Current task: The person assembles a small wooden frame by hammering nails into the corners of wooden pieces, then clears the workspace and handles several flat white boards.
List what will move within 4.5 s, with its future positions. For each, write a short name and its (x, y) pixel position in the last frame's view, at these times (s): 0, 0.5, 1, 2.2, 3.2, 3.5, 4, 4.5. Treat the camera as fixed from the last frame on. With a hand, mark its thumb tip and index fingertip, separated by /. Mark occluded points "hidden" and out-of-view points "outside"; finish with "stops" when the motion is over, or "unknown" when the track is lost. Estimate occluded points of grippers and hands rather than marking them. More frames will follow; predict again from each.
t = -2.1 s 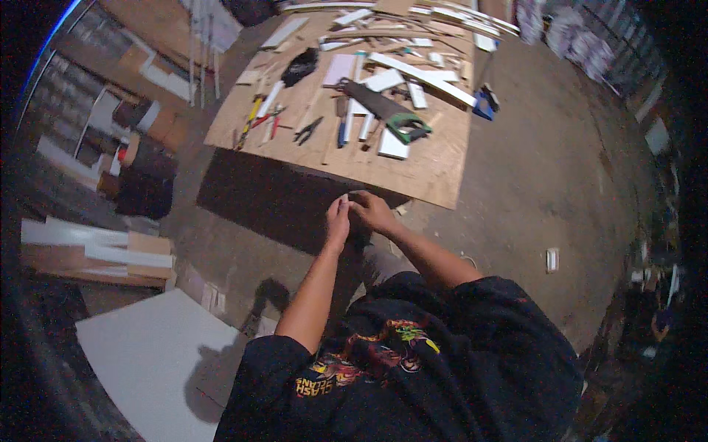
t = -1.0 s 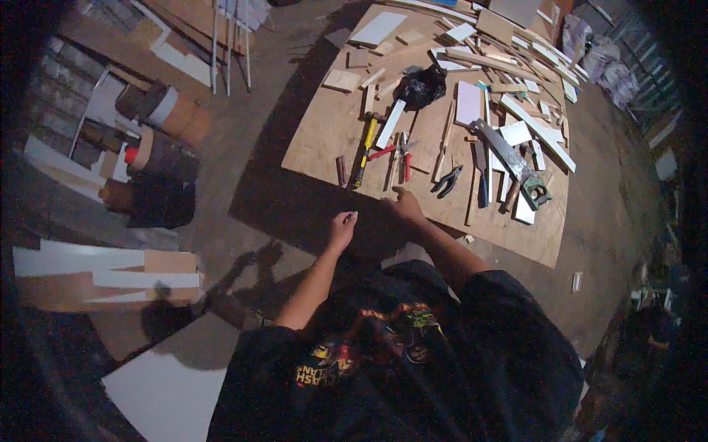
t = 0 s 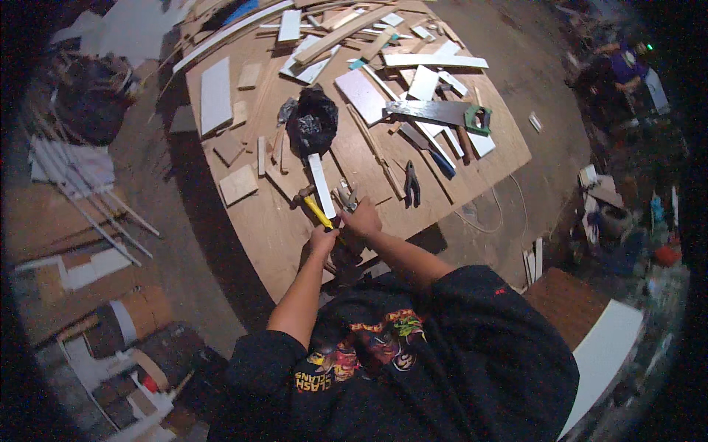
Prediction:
yellow-handled hammer: (320, 214) (316, 220) (324, 232) (492, 201) (487, 167) (480, 162) (495, 151) (505, 146)
red-handled snips: (348, 203) (347, 212) (351, 214) (520, 190) (482, 171) (480, 170) (487, 160) (490, 161)
left hand: (338, 230)/(333, 229) (334, 231)/(335, 228) (336, 233)/(335, 228) (466, 203)/(461, 198) (461, 184)/(458, 176) (452, 181)/(451, 174) (463, 164)/(460, 163) (474, 163)/(475, 156)
right hand: (339, 214)/(362, 205) (335, 219)/(362, 211) (342, 218)/(360, 212) (510, 178)/(510, 174) (462, 168)/(466, 160) (459, 166)/(460, 159) (465, 160)/(467, 152) (470, 158)/(471, 152)

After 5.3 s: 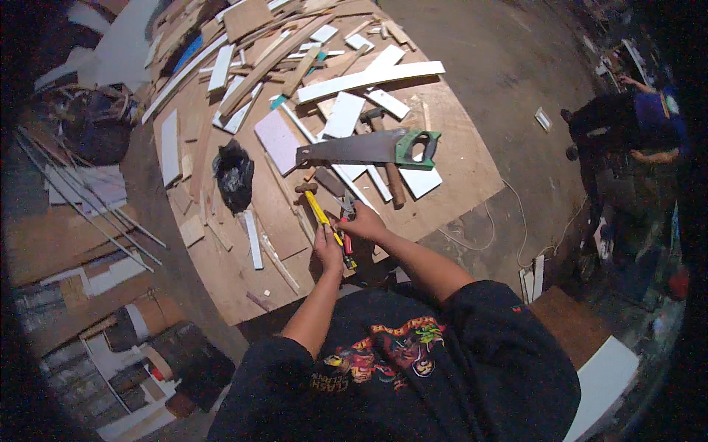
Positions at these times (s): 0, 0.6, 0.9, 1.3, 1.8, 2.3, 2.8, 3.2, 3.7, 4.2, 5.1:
yellow-handled hammer: (325, 223) (299, 230) (304, 229) (305, 229) (301, 228) (306, 244) (279, 291) (242, 305) (218, 303) (226, 255) (216, 252)
red-handled snips: (347, 221) (315, 217) (318, 215) (319, 214) (314, 223) (314, 249) (289, 294) (247, 312) (221, 312) (218, 291) (215, 251)
blue-handled chisel: (337, 188) (337, 188) (339, 189) (342, 194) (336, 208) (324, 239) (297, 299) (245, 319) (221, 312) (227, 263) (240, 259)
left hand: (327, 229)/(326, 219) (307, 227)/(309, 230) (321, 231)/(308, 228) (320, 231)/(311, 234) (318, 226)/(316, 226) (322, 233)/(323, 237) (292, 277)/(290, 273) (242, 297)/(249, 285) (225, 290)/(231, 279) (229, 252)/(232, 251) (174, 174)/(179, 175)
right hand: (335, 225)/(352, 210) (321, 216)/(332, 202) (351, 200)/(357, 191) (354, 204)/(364, 199) (343, 217)/(355, 221) (323, 224)/(317, 229) (294, 259)/(284, 270) (241, 291)/(239, 295) (223, 287)/(225, 290) (232, 245)/(241, 249) (178, 185)/(191, 178)

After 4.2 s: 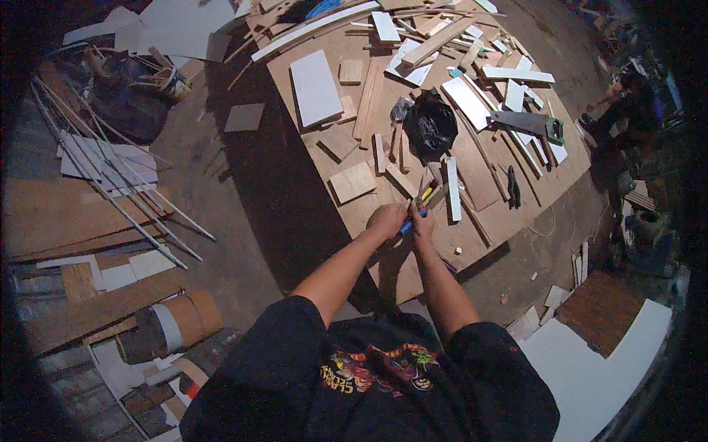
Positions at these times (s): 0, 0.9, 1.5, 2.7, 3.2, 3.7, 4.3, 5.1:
yellow-handled hammer: (416, 208) (400, 205) stops
red-handled snips: (412, 250) (404, 202) stops
blue-handled chisel: (413, 219) (435, 210) stops
large white board: (315, 87) (314, 82) (315, 86) (295, 55) stops
narrow white board: (385, 27) (385, 27) (385, 27) (385, 27) (391, 29) (380, 28) (375, 32) (352, 26)
left hand: (403, 210)/(399, 212) (311, 119)/(312, 124) (307, 95)/(306, 108) (381, 51)/(380, 61) (393, 48)/(388, 59) (375, 49)/(374, 56) (366, 56)/(366, 64) (343, 50)/(343, 59)
right hand: (412, 201)/(412, 209) (328, 128)/(352, 122) (328, 107)/(345, 115) (387, 68)/(399, 78) (416, 81)/(434, 84) (431, 82)/(440, 96) (420, 82)/(431, 86) (422, 87)/(422, 95)

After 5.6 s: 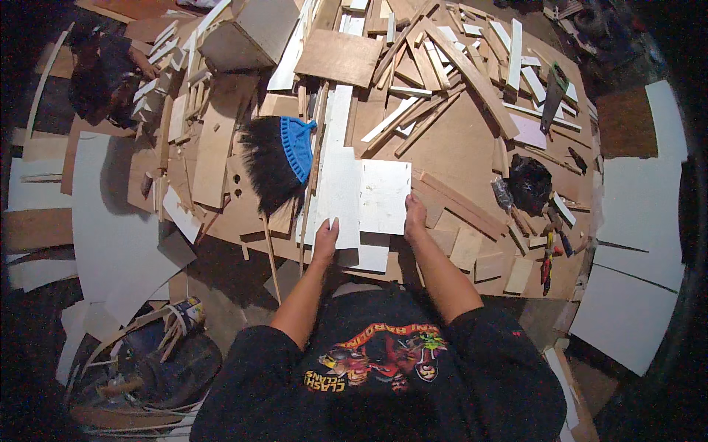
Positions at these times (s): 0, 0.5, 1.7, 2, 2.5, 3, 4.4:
narrow white board: (342, 197) (347, 213) (359, 201) stops
brown square wood block: (429, 210) (429, 210) (429, 210) (429, 210) (408, 211) (407, 224) (482, 266)
small brown wood block: (442, 241) (442, 241) (442, 241) (442, 241) (442, 241) (432, 263) hidden
pale oblong wood block: (466, 249) (466, 249) (466, 249) (464, 243) (446, 243) hidden hidden
left hand: (338, 219)/(340, 221) (344, 234)/(344, 238) (368, 264)/(347, 253) (411, 243)/(408, 225) (419, 224)/(417, 195) (418, 229)/(414, 204) (484, 247)/(476, 255)
right hand: (407, 193)/(400, 190) (391, 193)/(396, 191) (416, 222)/(432, 214) (452, 240)/(480, 230) (442, 243)/(448, 226) (428, 264)/(436, 242) (505, 268)/(516, 262)

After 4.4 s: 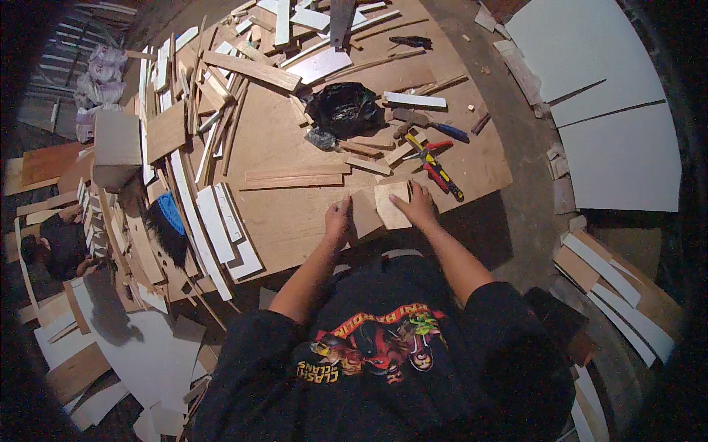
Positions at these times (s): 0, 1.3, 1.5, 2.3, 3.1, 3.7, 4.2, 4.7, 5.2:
pale square wood block: (393, 203) (345, 209) (348, 210) (268, 228) (242, 217) stops
pair of reddish wood slats: (295, 177) (295, 177) (295, 177) (295, 177) (287, 179) (293, 197) stops
long wooden plank: (251, 70) (251, 70) (251, 70) (251, 70) (251, 70) (251, 70) (248, 84) (236, 151) (203, 191)
left hand: (346, 195)/(350, 206) (337, 200)/(334, 192) (341, 198)/(330, 191) (266, 225)/(257, 222) (248, 217)/(236, 208) (278, 161)/(269, 158) (231, 219)/(221, 219) (241, 233)/(225, 228) (221, 232)/(217, 228)
right hand: (389, 200)/(410, 186) (360, 220)/(347, 184) (364, 219)/(350, 186) (280, 228)/(289, 206) (278, 189)/(290, 164) (291, 116)/(296, 90) (291, 123)/(297, 102) (265, 212)/(279, 199) (233, 259)/(250, 239)

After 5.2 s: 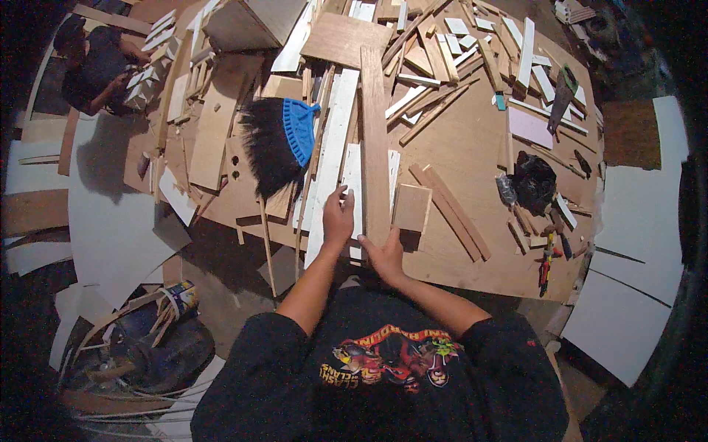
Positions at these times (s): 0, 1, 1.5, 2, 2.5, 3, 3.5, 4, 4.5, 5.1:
long wooden plank: (375, 144) (337, 148) (334, 151) (323, 147) stops
long white strip: (527, 53) (527, 53) (527, 53) (527, 53) (527, 53) (525, 52) (482, 48) (479, 51) (476, 60) (485, 98)
short tan wood slat: hidden (490, 65) (490, 65) (490, 65) (490, 65) (483, 62) (494, 78) (485, 82) hidden hidden
wide wooden plank: hidden hidden hidden (477, 61) (477, 61) (477, 61) (477, 61) (486, 66) (479, 95) (459, 135)
left hand: (354, 196)/(345, 187) (340, 214)/(317, 198) (339, 209)/(316, 193) (437, 142)/(425, 130) (488, 97)/(472, 92) (485, 79)/(466, 74) (482, 73)/(476, 76) (481, 81)/(472, 80) (473, 83)/(473, 92) (470, 114)/(469, 123)
right hand: (359, 238)/(386, 227) (356, 228)/(368, 202) (354, 220)/(368, 192) (427, 160)/(445, 137) (500, 100)/(520, 98) (505, 80)/(514, 81) (497, 77)/(498, 74) (482, 76)/(496, 66) (500, 97)/(509, 83) (479, 143)/(488, 141)

